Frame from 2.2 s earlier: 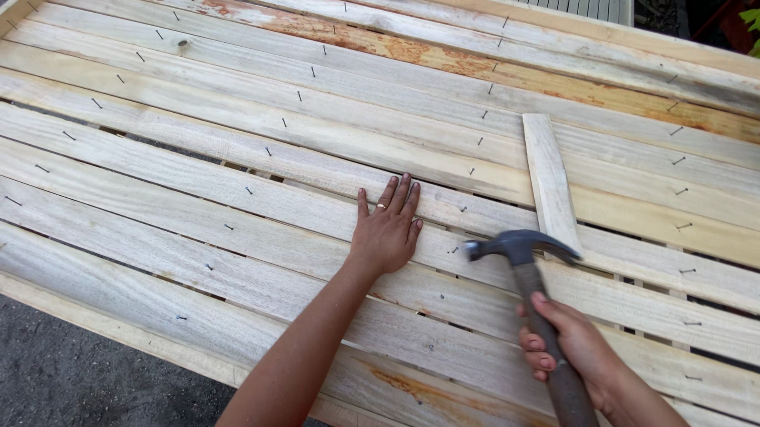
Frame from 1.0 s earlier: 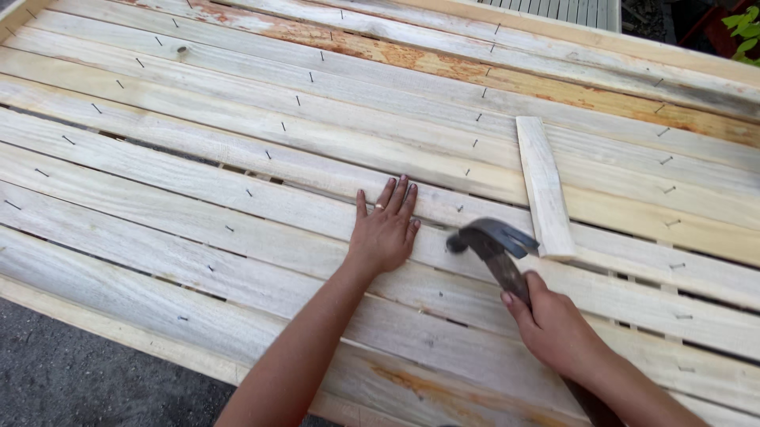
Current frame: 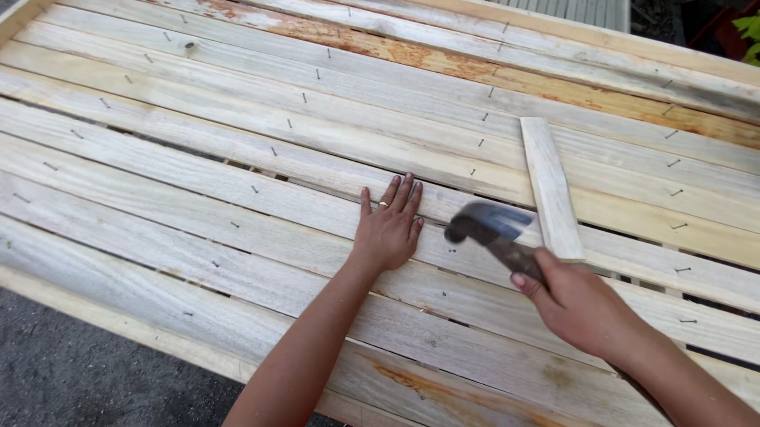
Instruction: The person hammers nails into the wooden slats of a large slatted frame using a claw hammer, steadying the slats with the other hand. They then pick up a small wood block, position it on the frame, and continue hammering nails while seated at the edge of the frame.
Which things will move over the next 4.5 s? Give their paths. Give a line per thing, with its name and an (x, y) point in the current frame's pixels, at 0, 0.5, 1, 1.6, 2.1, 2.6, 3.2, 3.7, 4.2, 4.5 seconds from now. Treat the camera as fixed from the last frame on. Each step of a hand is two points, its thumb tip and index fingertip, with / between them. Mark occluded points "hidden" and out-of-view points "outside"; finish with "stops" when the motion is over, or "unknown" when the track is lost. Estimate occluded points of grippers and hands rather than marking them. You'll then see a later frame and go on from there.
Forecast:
claw hammer: (544, 282) (559, 289) (570, 256) (573, 228) stops
pale pinkish wooden slat: (451, 206) (451, 206) (470, 195) (467, 195) (464, 196) (465, 197) (464, 200) (465, 201) (463, 208) (457, 208)
left hand: (420, 219)/(418, 184) (418, 220)/(415, 183) (442, 209)/(442, 180) (444, 212)/(441, 182) (445, 218)/(439, 186) (444, 218)/(439, 187) (445, 218)/(439, 188) (445, 218)/(439, 189) (447, 205)/(434, 168) (443, 187)/(430, 153)
right hand: (513, 279)/(533, 282) (539, 278)/(551, 289) (548, 235)/(573, 235) (484, 225)/(501, 206) (474, 242)/(500, 212) (474, 242)/(500, 212) (476, 240)/(500, 211) (474, 240)/(499, 213) (476, 240)/(498, 213) (542, 212)/(568, 195)

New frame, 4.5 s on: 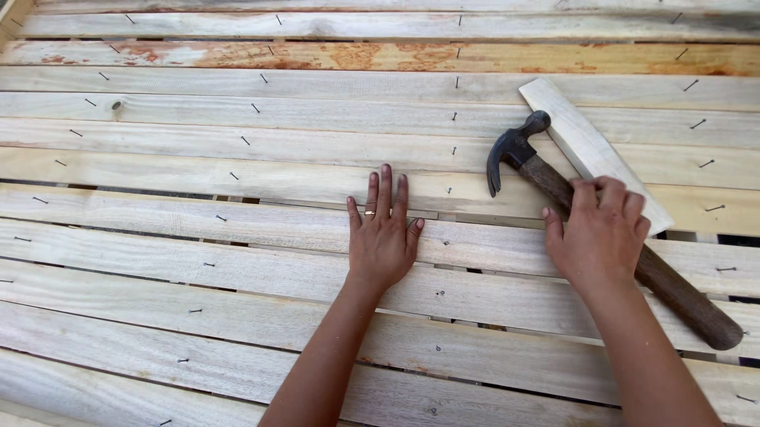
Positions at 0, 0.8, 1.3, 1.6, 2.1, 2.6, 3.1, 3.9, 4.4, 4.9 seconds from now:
claw hammer: (594, 221) (532, 294) (564, 313) (531, 325) (528, 307) (531, 282) (546, 271) (556, 222) (614, 171) (614, 171)
left hand: (420, 214)/(397, 174) (414, 209)/(404, 172) (413, 210)/(404, 174) (415, 209)/(404, 172) (414, 210)/(403, 172) (414, 213)/(404, 175) (410, 215)/(400, 175) (407, 215)/(397, 177) (416, 213)/(407, 175) (431, 203)/(418, 166)
right hand: (547, 217)/(575, 189) (534, 293)/(548, 301) (556, 326)/(559, 341) (511, 334)/(534, 341) (512, 317)/(529, 327) (505, 284)/(528, 290) (518, 273)/(539, 279) (531, 225)/(553, 214) (490, 215)/(504, 183) (491, 215)/(523, 177)

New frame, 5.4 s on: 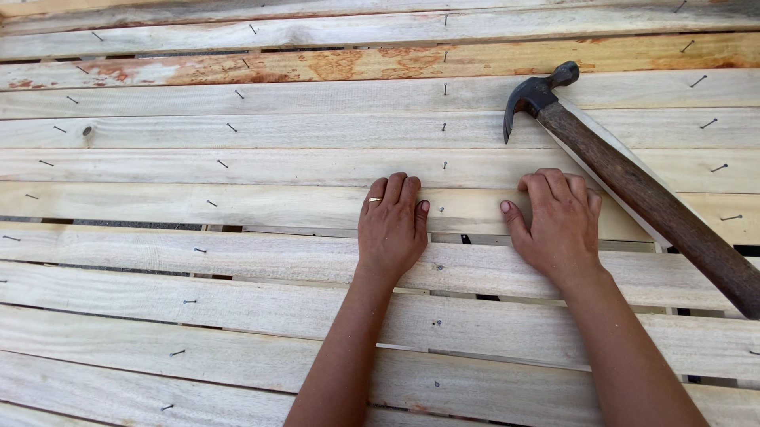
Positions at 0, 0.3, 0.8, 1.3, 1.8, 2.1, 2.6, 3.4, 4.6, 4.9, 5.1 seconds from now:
tapered wood block: (617, 164) (617, 164) (617, 164) (617, 164) (617, 164) (617, 164) (622, 167) (562, 276) (489, 265) (491, 298) (477, 254)
left hand: (425, 202)/(415, 182) (422, 206)/(416, 190) (427, 221)/(403, 180) (432, 223)/(408, 178) (434, 225)/(412, 179) (433, 235)/(416, 188) (433, 233)/(416, 189) (427, 234)/(418, 192) (452, 242)/(442, 232) (454, 243)/(442, 234) (458, 242)/(441, 240)
right hand: (505, 205)/(524, 190) (505, 206)/(523, 201) (468, 249)/(489, 193) (463, 247)/(476, 197) (463, 244)/(472, 201) (533, 203)/(535, 183) (597, 176)/(605, 131) (610, 290)/(620, 265) (361, 253)/(396, 212) (425, 272)/(455, 231) (451, 234)/(445, 213)

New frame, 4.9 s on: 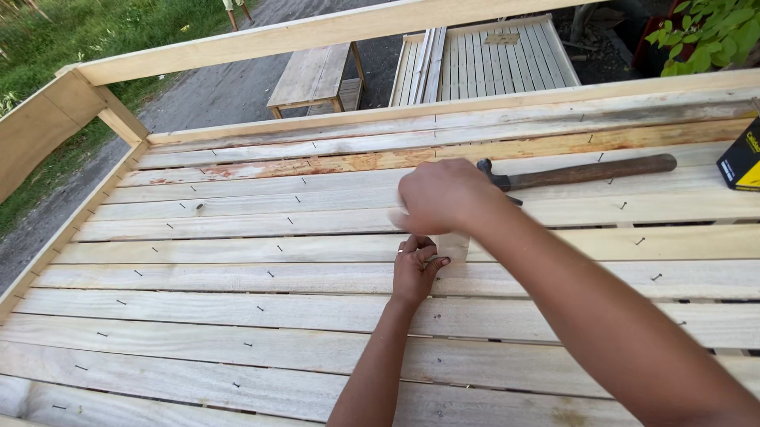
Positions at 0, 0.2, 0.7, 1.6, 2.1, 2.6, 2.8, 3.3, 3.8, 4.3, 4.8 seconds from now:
tapered wood block: (449, 240) (451, 239) (458, 212) (459, 208) (457, 225) (528, 123) (455, 179) (428, 174) stops
left hand: (448, 261)/(439, 255) (450, 259)/(438, 259) (459, 260)/(450, 258) (458, 259)/(452, 257) (440, 257)/(437, 234) (423, 255)/(409, 232) (419, 255)/(408, 231) (420, 247)/(406, 216) (423, 248)/(421, 215) (430, 250)/(425, 217) (427, 255)/(407, 213)
right hand: (409, 211)/(424, 200) (430, 219)/(427, 211) (425, 185)/(439, 180) (417, 172)/(433, 182) (456, 230)/(433, 193) (521, 131)/(519, 78) (474, 184)/(468, 183) (458, 256)/(454, 237) (459, 263)/(452, 240) (457, 262)/(454, 237) (490, 220)/(485, 207)

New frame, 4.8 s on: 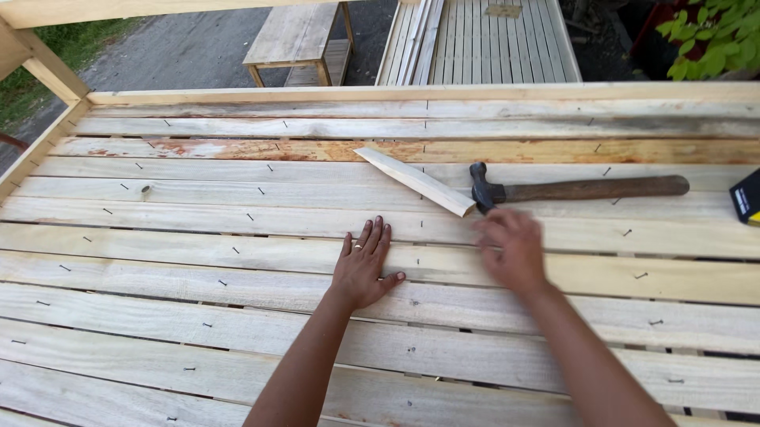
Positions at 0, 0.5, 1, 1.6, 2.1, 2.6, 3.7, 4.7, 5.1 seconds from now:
claw hammer: (570, 190) (613, 181) (558, 269) (489, 303) (494, 294) (585, 224) (575, 233) stops
left hand: (405, 274)/(386, 223) (394, 247)/(385, 216) (394, 244)/(386, 214) (393, 245)/(385, 214) (392, 246)/(385, 215) (391, 247)/(382, 216) (402, 241)/(397, 218) (403, 238)/(396, 220) (393, 233)/(389, 213)
right hand: (479, 242)/(474, 226) (558, 184)/(574, 179) (498, 254)/(519, 259) (443, 278)/(467, 282) (447, 274)/(470, 275) (527, 195)/(551, 190) (420, 227)/(419, 222) (419, 227)/(418, 225) (434, 213)/(428, 208)

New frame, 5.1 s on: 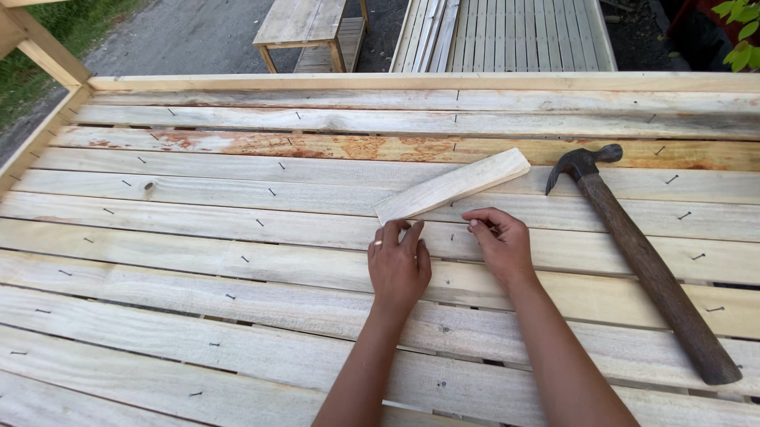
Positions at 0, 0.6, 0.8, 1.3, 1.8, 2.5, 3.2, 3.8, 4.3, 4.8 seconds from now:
tapered wood block: (454, 186) (457, 179) (458, 159) (510, 195) (554, 220) (530, 221) (529, 209) (485, 175) (491, 207) (537, 226)
left hand: (422, 246)/(417, 221) (433, 212)/(403, 197) (430, 196)/(407, 182) (438, 239)/(420, 214) (415, 251)/(403, 224) (427, 252)/(408, 224) (431, 248)/(407, 221) (415, 243)/(411, 207) (429, 256)/(413, 224) (388, 252)/(396, 226)
right hand: (470, 222)/(463, 216) (469, 216)/(463, 215) (464, 216)/(458, 216) (463, 224)/(472, 209) (523, 215)/(533, 204) (540, 222)/(535, 206) (485, 227)/(485, 205) (435, 217)/(436, 198) (440, 221)/(437, 213) (485, 254)/(485, 229)

